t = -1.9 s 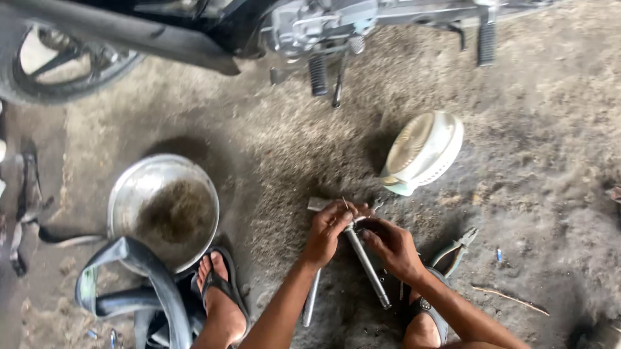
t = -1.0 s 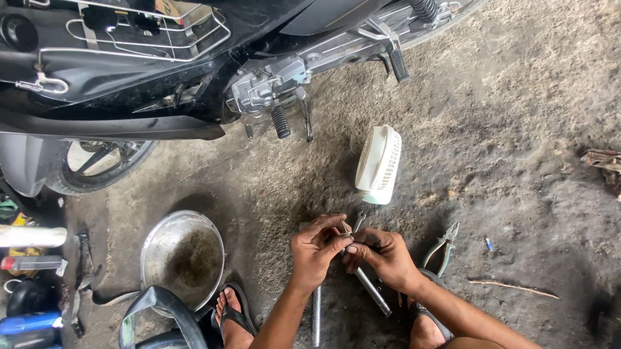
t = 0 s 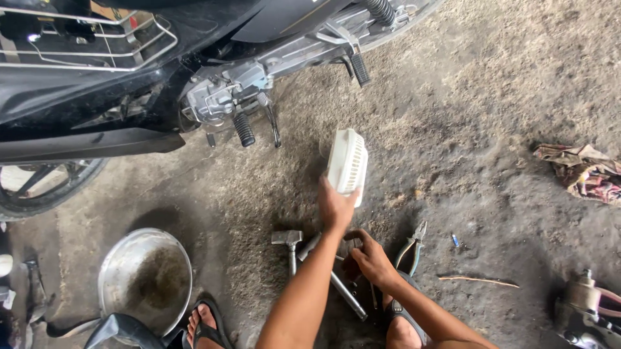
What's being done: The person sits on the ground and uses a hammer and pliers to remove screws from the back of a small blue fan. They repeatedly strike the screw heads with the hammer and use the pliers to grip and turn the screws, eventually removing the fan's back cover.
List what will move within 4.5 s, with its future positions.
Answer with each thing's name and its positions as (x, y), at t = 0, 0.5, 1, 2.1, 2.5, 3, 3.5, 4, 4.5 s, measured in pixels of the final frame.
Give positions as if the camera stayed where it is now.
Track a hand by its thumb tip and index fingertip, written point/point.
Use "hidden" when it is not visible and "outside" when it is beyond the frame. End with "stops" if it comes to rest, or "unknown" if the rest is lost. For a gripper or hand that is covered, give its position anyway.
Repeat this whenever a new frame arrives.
small blue and white fan: (347, 167) (281, 203) (216, 230) (240, 260) (252, 247) stops
thin bent metal pin: hidden hidden hidden (196, 249) (224, 238) (223, 241) (222, 244) hidden hidden
left hand: (363, 188)/(327, 172) (233, 188)/(247, 197) (162, 245)/(198, 228) (202, 253)/(195, 231) (223, 243)/(226, 239) (229, 242)/(226, 242) (218, 241)/(218, 240) (225, 246)/(219, 238) (221, 240)/(220, 237)
right hand: (354, 253)/(343, 237) (352, 222)/(345, 214) (247, 224)/(258, 233) (247, 243)/(259, 250) (250, 247)/(264, 245) (243, 251)/(257, 240) (244, 247)/(260, 246) (243, 247)/(260, 241) (243, 247)/(260, 236)

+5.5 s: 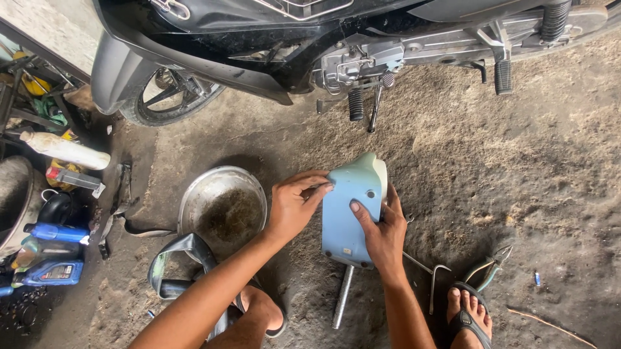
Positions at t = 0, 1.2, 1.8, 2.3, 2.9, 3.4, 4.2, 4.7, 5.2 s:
small blue and white fan: (353, 208) (343, 215) (338, 217) (337, 213) (331, 220) (329, 220) (336, 225) (339, 230) (318, 204)
thin bent metal pin: (324, 185) (328, 187) (325, 189) (327, 191) (329, 194) (332, 196) (337, 198) (343, 199) (347, 199)
left hand: (327, 182)/(328, 177) (328, 189)/(334, 184) (336, 203)/(332, 184) (344, 221)/(331, 186) (343, 217)/(330, 185) (342, 221)/(325, 189) (350, 224)/(334, 193) (357, 225)/(340, 189) (349, 219)/(330, 176)
right hand: (350, 203)/(360, 203) (353, 204)/(358, 217) (348, 204)/(349, 217) (349, 208)/(351, 216) (360, 186)/(360, 186) (357, 203)/(358, 201) (355, 201)/(354, 204) (357, 201)/(358, 208) (353, 216)/(357, 222)

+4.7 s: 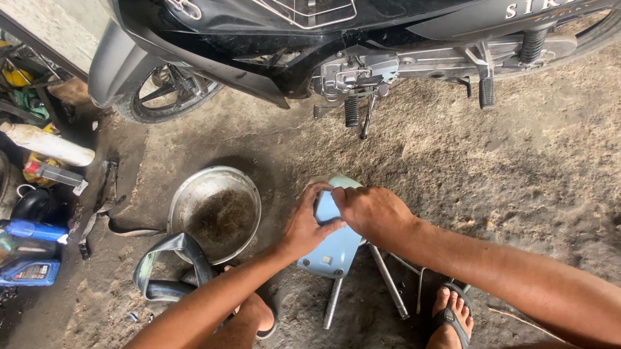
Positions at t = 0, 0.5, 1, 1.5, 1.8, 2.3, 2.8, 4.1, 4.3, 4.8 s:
small blue and white fan: (332, 226) (312, 202) (289, 202) (306, 224) (316, 235) (318, 228) (299, 211) (305, 194) stops
pliers with green handles: (463, 287) (463, 287) (463, 287) (463, 287) (463, 287) (463, 287) (485, 273) (340, 284) stops
thin bent metal pin: (336, 197) (339, 199) (337, 198) (334, 197) (334, 196) (334, 193) (336, 204) (340, 211) stops
left hand: (349, 222)/(334, 188) (340, 218)/(325, 176) (332, 216)/(324, 184) (334, 221)/(327, 180) (344, 223)/(338, 196) (338, 217)/(330, 189) (328, 213)/(325, 193) (334, 212)/(341, 195) stops
right hand: (350, 199)/(350, 206) (344, 215)/(347, 221) (354, 215)/(360, 221) (328, 173)/(342, 180) (331, 174)/(337, 172) (434, 210)/(446, 211) (477, 266)/(495, 276) (374, 269)/(378, 281) stops

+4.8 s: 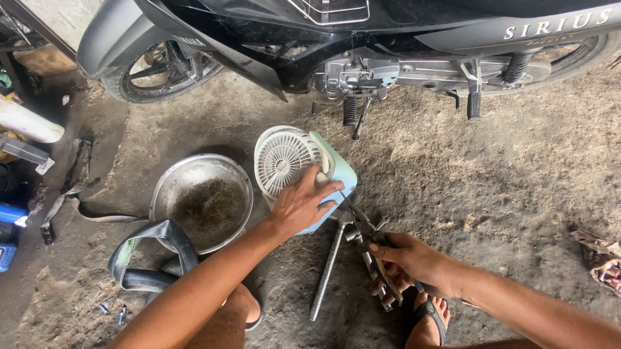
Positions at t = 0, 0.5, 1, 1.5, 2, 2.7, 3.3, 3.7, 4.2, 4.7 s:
small blue and white fan: (306, 179) (306, 181) (307, 184) (301, 186) (291, 196) (289, 234) (302, 254) (296, 248) (303, 225) (307, 242)
pliers with green handles: (373, 239) (373, 239) (375, 238) (374, 233) (371, 230) (368, 227) (365, 227) (378, 260) (367, 287) (367, 287)
thin bent metal pin: (343, 195) (344, 196) (345, 199) (343, 196) (343, 204) (343, 214) (337, 214) (344, 215) (354, 217) (356, 219)
left hand: (333, 198)/(342, 183) (334, 200)/(343, 185) (334, 201)/(342, 185) (332, 203)/(334, 167) (325, 212)/(336, 181) (328, 234)/(340, 204) (331, 239)/(337, 212) (330, 235)/(335, 210) (339, 234)/(353, 201) (345, 244)/(351, 198)
right hand: (373, 246)/(377, 260) (374, 243)/(372, 257) (375, 244)/(374, 256) (369, 244)/(379, 260) (374, 251)/(385, 258) (401, 237)/(396, 235) (385, 239)/(386, 231) (364, 235)/(378, 249) (352, 221)/(366, 230) (353, 228)/(360, 234)

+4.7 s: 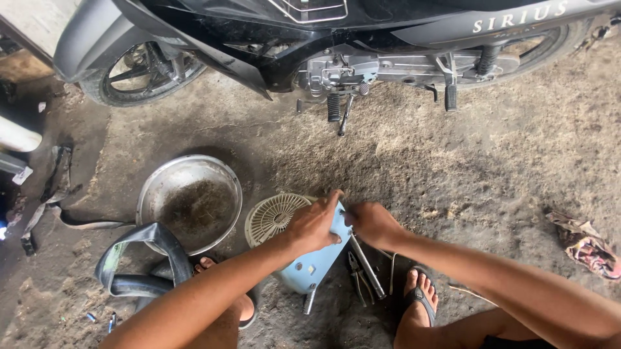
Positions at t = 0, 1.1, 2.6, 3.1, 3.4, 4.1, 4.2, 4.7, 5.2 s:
small blue and white fan: (299, 238) (296, 227) (281, 192) (283, 192) (282, 188) (284, 184) (284, 180) (283, 163) (284, 167)
left hand: (336, 238)/(339, 193) (332, 226)/(333, 182) (333, 203)/(341, 192) (334, 207)/(344, 194) (332, 204)/(344, 192) (328, 205)/(338, 190) (327, 204)/(333, 197) (321, 201)/(315, 203) (325, 203)/(320, 201)
right hand: (343, 222)/(349, 228) (346, 208)/(345, 218) (345, 217)/(354, 216) (344, 225)/(351, 221) (345, 221)/(351, 220) (342, 220)/(347, 219) (340, 224)/(348, 219) (335, 218)/(339, 217) (334, 215)/(341, 217)

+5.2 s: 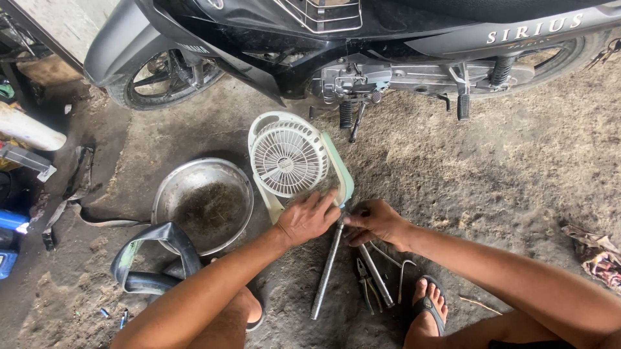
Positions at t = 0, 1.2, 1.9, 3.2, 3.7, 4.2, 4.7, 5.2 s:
small blue and white fan: (296, 170) (314, 221) (326, 243) (243, 156) (180, 191) (158, 194) (166, 179) (209, 176)
thin bent metal pin: hidden (352, 212) (348, 210) hidden hidden (280, 230) hidden hidden
left hand: (335, 207)/(330, 205) (342, 232)/(332, 207) (345, 243)/(331, 211) (280, 184)/(288, 176) (220, 193)/(202, 173) (197, 196)/(173, 177) (214, 200)/(201, 184) (246, 203)/(238, 185)
right hand: (343, 219)/(350, 221) (348, 220)/(350, 220) (347, 211)/(349, 211) (326, 215)/(334, 219) (278, 238)/(283, 243) (280, 233)/(289, 239) (260, 216)/(262, 228) (287, 262)/(287, 257)

